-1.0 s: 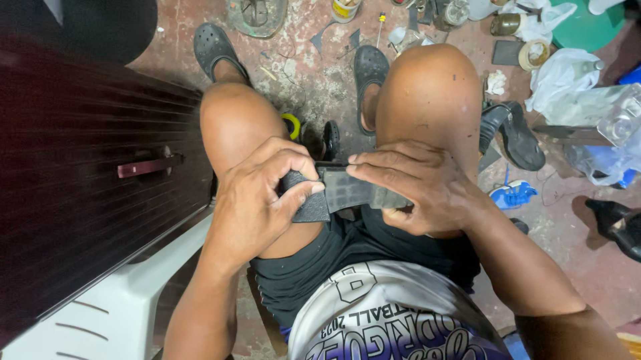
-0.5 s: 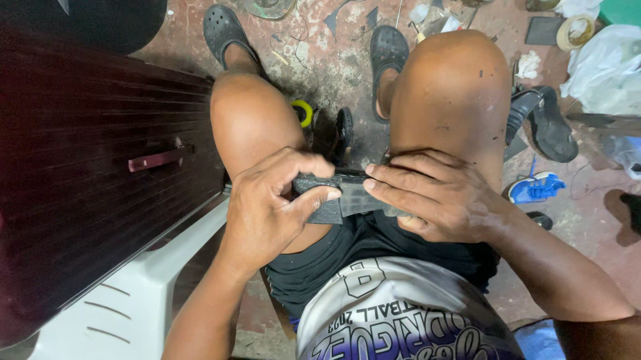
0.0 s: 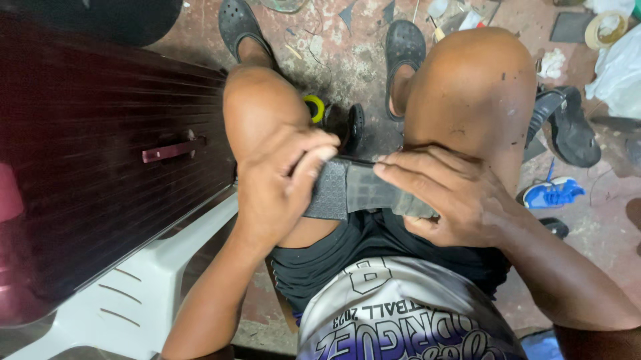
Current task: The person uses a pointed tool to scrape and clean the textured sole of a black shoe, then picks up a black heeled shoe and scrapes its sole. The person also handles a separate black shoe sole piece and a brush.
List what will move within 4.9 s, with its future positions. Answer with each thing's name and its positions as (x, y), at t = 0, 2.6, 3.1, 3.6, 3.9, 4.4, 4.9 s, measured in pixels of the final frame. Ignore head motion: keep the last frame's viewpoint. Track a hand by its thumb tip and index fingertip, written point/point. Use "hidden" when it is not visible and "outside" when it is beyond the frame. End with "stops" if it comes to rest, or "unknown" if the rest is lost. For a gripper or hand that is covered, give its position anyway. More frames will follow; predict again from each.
black Mary Jane shoe: (359, 188) hidden outside outside outside outside outside
left hand: (318, 156)/(324, 148) (367, 92)/(349, 79) (368, 86)/(349, 72) (367, 90)/(349, 69) (284, 39)/(284, 40) outside outside

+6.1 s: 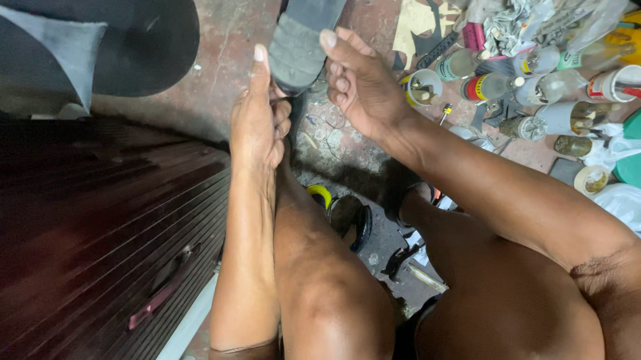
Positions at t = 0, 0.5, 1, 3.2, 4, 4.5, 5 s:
black Mary Jane shoe: (306, 32) (308, 33) (315, 28) (309, 40) (313, 19) (320, 9) (340, 16)
wooden-handled hammer: hidden hidden hidden hidden (528, 159) (394, 18) hidden
left hand: (255, 51)/(280, 86) (258, 58)/(288, 73) (268, 71)/(290, 81) (306, 80)/(275, 47) (320, 60)/(270, 32) (325, 63)/(279, 19) (333, 72)/(288, 28)
right hand: (330, 35)/(328, 37) (323, 40)/(334, 54) (326, 51)/(334, 71) (416, 300)/(419, 284) (510, 187)/(523, 179) (409, 54)/(425, 21) (368, 9)/(382, 3)

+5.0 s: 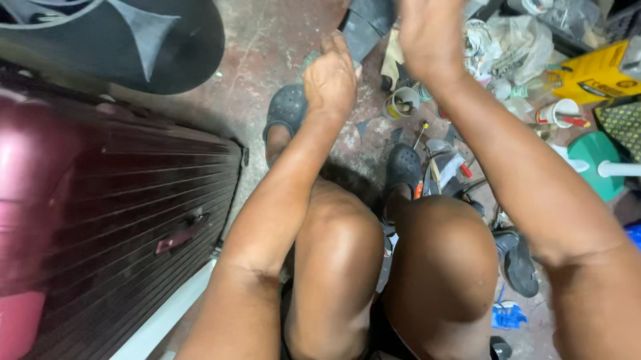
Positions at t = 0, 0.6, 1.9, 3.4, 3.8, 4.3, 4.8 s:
black Mary Jane shoe: (365, 25) (376, 31) (368, 4) (372, 6) (370, 8) (359, 16) (360, 15)
wooden-handled hammer: hidden hidden (442, 1) hidden hidden outside (407, 7)
left hand: (355, 69)/(325, 32) (358, 72)/(331, 36) (353, 61)/(329, 19) (350, 65)/(330, 18) (348, 67)/(327, 25) (347, 64)/(326, 13) (347, 69)/(328, 15)
right hand: (391, 15)/(401, 13) (422, 23)/(429, 21) (446, 26)/(441, 19) outside (407, 3)/outside outside/(410, 0) (422, 30)/(422, 31)

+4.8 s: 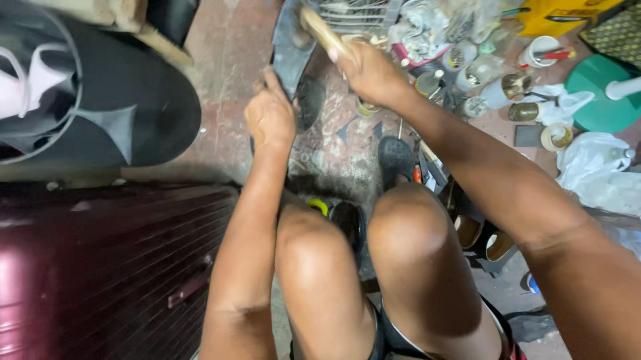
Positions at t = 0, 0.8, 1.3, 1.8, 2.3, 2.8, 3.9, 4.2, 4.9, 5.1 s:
black Mary Jane shoe: (291, 50) (297, 41) (299, 45) (296, 47) (279, 36) hidden (361, 261) (376, 298) (413, 268) (421, 269)
wooden-handled hammer: (322, 33) (337, 30) (346, 28) (328, 24) (452, 183) hidden hidden hidden hidden hidden
left hand: (297, 97)/(263, 59) (296, 98)/(265, 61) (295, 97)/(263, 58) (297, 96)/(267, 59) (289, 55)/(249, 29) unknown
right hand: (341, 47)/(345, 46) outside/(349, 14) (351, 35)/(353, 28) (332, 35)/(338, 32) (450, 187)/(452, 194) (447, 223)/(452, 221) (397, 268)/(385, 216) (433, 250)/(356, 207) (422, 189)/(370, 187) (417, 191)/(369, 189)

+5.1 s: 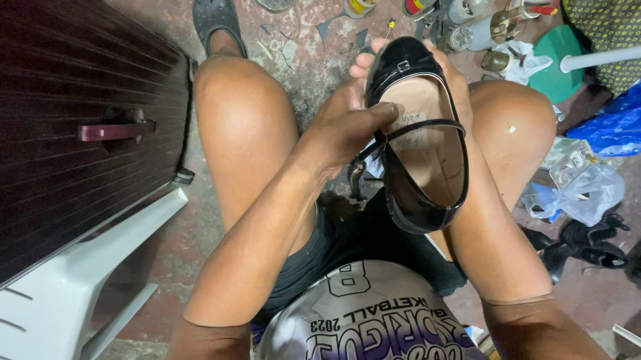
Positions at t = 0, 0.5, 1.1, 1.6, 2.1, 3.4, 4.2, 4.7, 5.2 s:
black Mary Jane shoe: (417, 135) (437, 120) (407, 115) (393, 84) (375, 118) (376, 106) (388, 118) (371, 117) (364, 102)
left hand: (395, 109)/(403, 88) (367, 59)/(390, 60) (435, 183)/(400, 118) (430, 173)/(393, 100) (369, 130)/(386, 101) (375, 118)/(382, 88) (379, 104)/(378, 71) (355, 84)/(368, 68) (349, 70)/(358, 57)
right hand: (433, 42)/(378, 45) (427, 41)/(384, 34) (453, 17)/(389, 29) (456, 6)/(381, 4) (443, 51)/outside (468, 42)/(413, 17) (459, 42)/(399, 48) (509, 95)/(438, 66) (412, 148)/(406, 88)

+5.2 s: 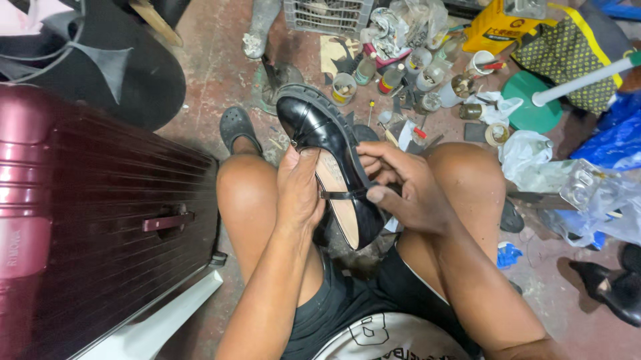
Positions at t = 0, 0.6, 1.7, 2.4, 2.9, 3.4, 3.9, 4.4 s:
black Mary Jane shoe: (330, 165) (367, 130) (291, 181) (242, 195) (241, 172) (274, 184) (323, 195) (319, 192)
curved metal knife: hidden hidden hidden (435, 138) (435, 138) (424, 131) (456, 138) (406, 169)
left hand: (316, 144)/(322, 133) (307, 152)/(323, 135) (277, 157)/(292, 153) (242, 166)/(274, 163) (229, 164)/(273, 163) (265, 162)/(285, 162) (313, 167)/(326, 159) (315, 160)/(334, 171)
right hand: (368, 193)/(358, 149) (398, 151)/(377, 138) (499, 160)/(481, 141) (415, 176)/(409, 179) (392, 155)/(406, 146) (391, 150)/(395, 146) (459, 155)/(447, 148) (417, 135)/(401, 142)

